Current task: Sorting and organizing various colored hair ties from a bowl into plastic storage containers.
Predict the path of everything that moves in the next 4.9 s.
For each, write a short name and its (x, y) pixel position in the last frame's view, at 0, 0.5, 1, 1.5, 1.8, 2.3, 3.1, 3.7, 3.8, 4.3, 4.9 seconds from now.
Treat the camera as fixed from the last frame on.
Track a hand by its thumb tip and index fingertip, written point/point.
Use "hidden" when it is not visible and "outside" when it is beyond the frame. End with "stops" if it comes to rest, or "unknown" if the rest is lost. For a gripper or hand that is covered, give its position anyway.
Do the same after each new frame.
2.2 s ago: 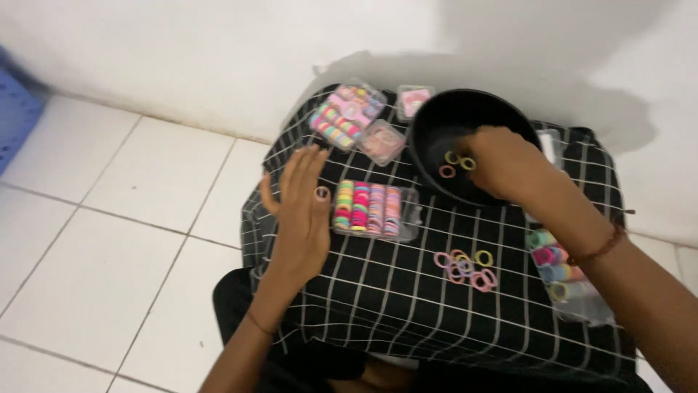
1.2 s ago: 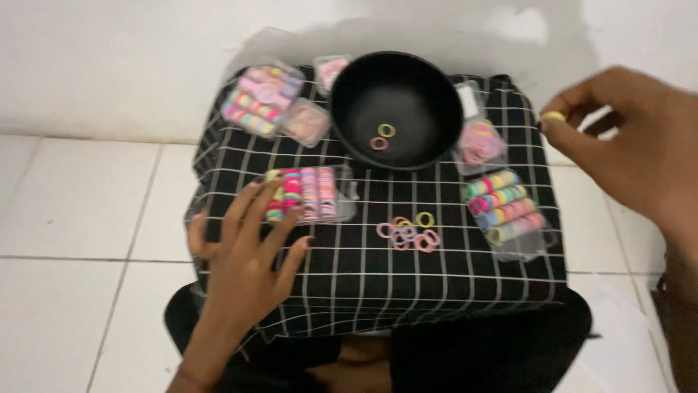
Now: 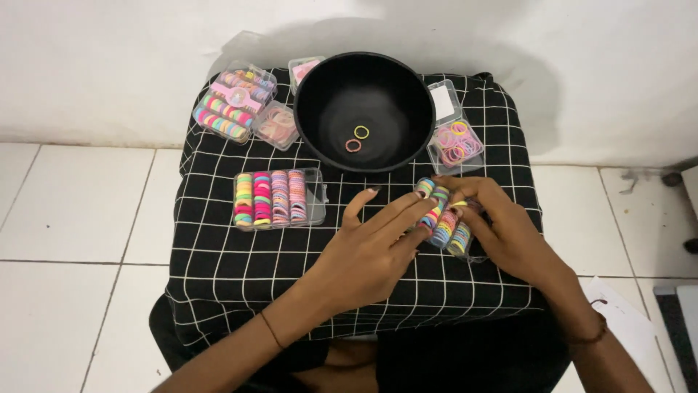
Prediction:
clear box of pastel multicolored hair ties: (448, 221) (442, 219) (436, 216) (435, 219) (434, 219) (434, 219) (430, 210) stops
yellow hair tie: (459, 203) (453, 202) (447, 199) (445, 199) (444, 198) (443, 199) (414, 228) (400, 233) hidden hidden hidden
left hand: (415, 241)/(423, 232) (403, 235)/(425, 218) (393, 224)/(397, 224) (378, 242)/(388, 235) (381, 243)/(387, 236) (386, 240)/(386, 232) (394, 251)/(394, 221) (391, 251)/(386, 236) (392, 252)/(386, 235) (396, 250)/(387, 234) (400, 236)/(406, 207)
right hand: (461, 210)/(451, 202) (456, 208)/(443, 196) (450, 204)/(439, 196) (447, 204)/(437, 194) (445, 203)/(436, 201) (446, 205)/(436, 197) (415, 232)/(417, 220) (410, 232)/(403, 229) (413, 234)/(403, 235) (410, 238)/(404, 234) (414, 235)/(410, 230)

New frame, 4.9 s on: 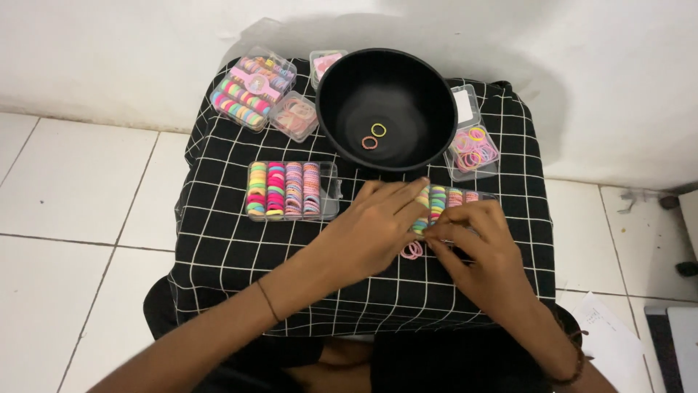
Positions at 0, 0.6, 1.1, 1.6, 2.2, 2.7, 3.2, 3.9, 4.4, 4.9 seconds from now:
clear box of pink, purple and neon hair ties: (291, 190) (291, 190) (291, 190) (291, 190) (304, 206) (300, 206) (292, 214) (283, 216) (286, 215) (293, 218)
light pink hair tie: hidden hidden (362, 232) (362, 232) (358, 228) (347, 220) (337, 242) stops
left hand: (417, 237)/(425, 208) (460, 283)/(437, 205) (337, 245)/(341, 184) (269, 206)/(264, 155) (285, 244)/(298, 205) (277, 228)/(273, 227) (282, 246)/(264, 226) (270, 244)/(242, 232) (270, 247)/(254, 237) (275, 252)/(259, 243)
right hand: (431, 237)/(429, 232) (468, 222)/(475, 202) (464, 237)/(474, 202) (417, 251)/(420, 244) (360, 232)/(355, 230) (344, 233)/(341, 229) (336, 254)/(332, 247) (332, 257)/(327, 249) stops

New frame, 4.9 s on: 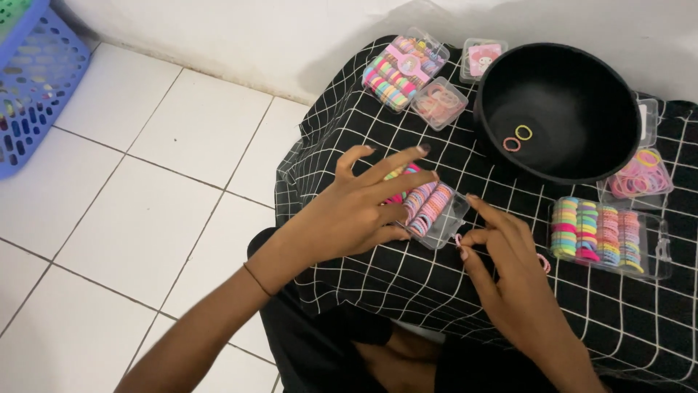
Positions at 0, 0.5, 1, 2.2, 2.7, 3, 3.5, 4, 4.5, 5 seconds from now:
light pink hair tie: (458, 239) (461, 238) (409, 220) (405, 218) hidden hidden hidden hidden hidden hidden
left hand: (411, 235)/(396, 223) (405, 228)/(397, 220) (402, 228)/(397, 218) (408, 222)/(402, 213) (414, 208)/(400, 219) (419, 206)/(401, 213) (409, 211)/(410, 217) (405, 201)/(405, 209) (398, 230)/(417, 209) (419, 235)/(415, 210)
right hand: (463, 255)/(458, 245) (465, 252)/(461, 243) (415, 219)/(417, 214) (416, 235)/(434, 204) (421, 232)/(429, 209) (424, 230)/(431, 210) (421, 231)/(425, 206) (424, 228)/(422, 208) (421, 231)/(432, 202) (423, 232)/(432, 206)

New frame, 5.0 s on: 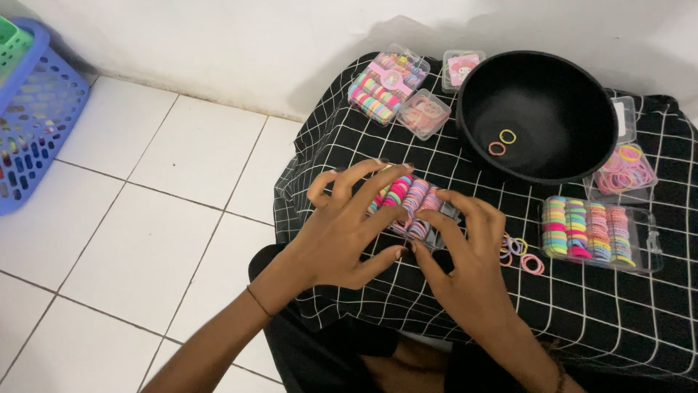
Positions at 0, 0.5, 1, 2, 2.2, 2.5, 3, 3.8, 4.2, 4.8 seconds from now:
left hand: (407, 243)/(403, 219) (408, 246)/(400, 218) (413, 256)/(416, 208) (445, 266)/(424, 183) (444, 266)/(426, 198) (430, 242)/(429, 187) (438, 242)/(439, 188) (439, 238)/(429, 189) (398, 228)/(425, 169) (403, 224)/(425, 199)
right hand: (414, 240)/(420, 214) (413, 242)/(420, 215) (417, 241)/(422, 213) (415, 248)/(447, 194) (417, 247)/(449, 195) (419, 246)/(457, 191) (422, 248)/(460, 192) (423, 246)/(457, 197) (415, 255)/(460, 193) (416, 256)/(463, 193)

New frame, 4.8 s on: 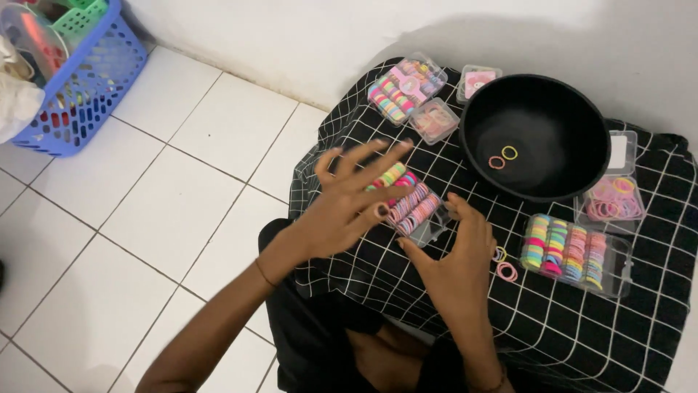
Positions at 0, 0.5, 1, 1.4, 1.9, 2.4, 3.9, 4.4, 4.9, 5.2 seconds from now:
left hand: (386, 209)/(415, 194) (393, 210)/(383, 220) (395, 210)/(387, 213) (396, 213)/(388, 215) (399, 210)/(391, 223) (417, 207)/(385, 220) (427, 199)/(406, 208) (425, 194)/(410, 199) stops
right hand: (402, 244)/(453, 195) (401, 242)/(450, 196) (401, 242)/(450, 195) (401, 241)/(434, 197) (400, 242)/(429, 200) (404, 242)/(437, 198) (497, 247)/(495, 237) (418, 216)/(408, 214) (415, 216)/(409, 219) (417, 221)/(409, 221)

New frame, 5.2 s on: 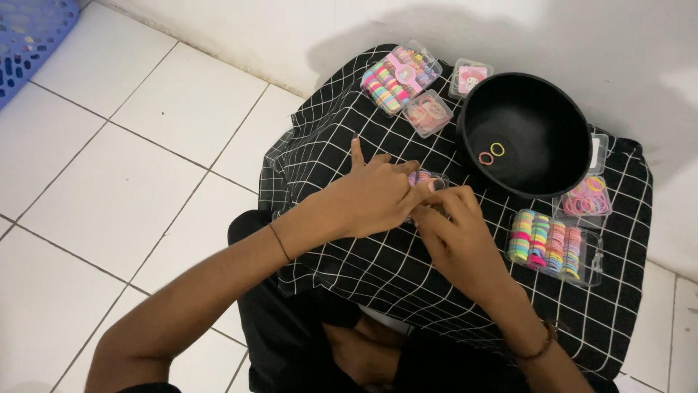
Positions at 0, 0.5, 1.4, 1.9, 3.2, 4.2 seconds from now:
left hand: (433, 188)/(406, 195) (435, 190)/(406, 202) (415, 203)/(402, 203) (423, 207)/(407, 205) (427, 217)/(409, 208) (430, 214)/(416, 179)
right hand: (418, 216)/(410, 216) (425, 217)/(411, 218) (452, 218)/(430, 207) (443, 226)/(420, 212) (444, 226)/(422, 210) (419, 234)/(445, 177)

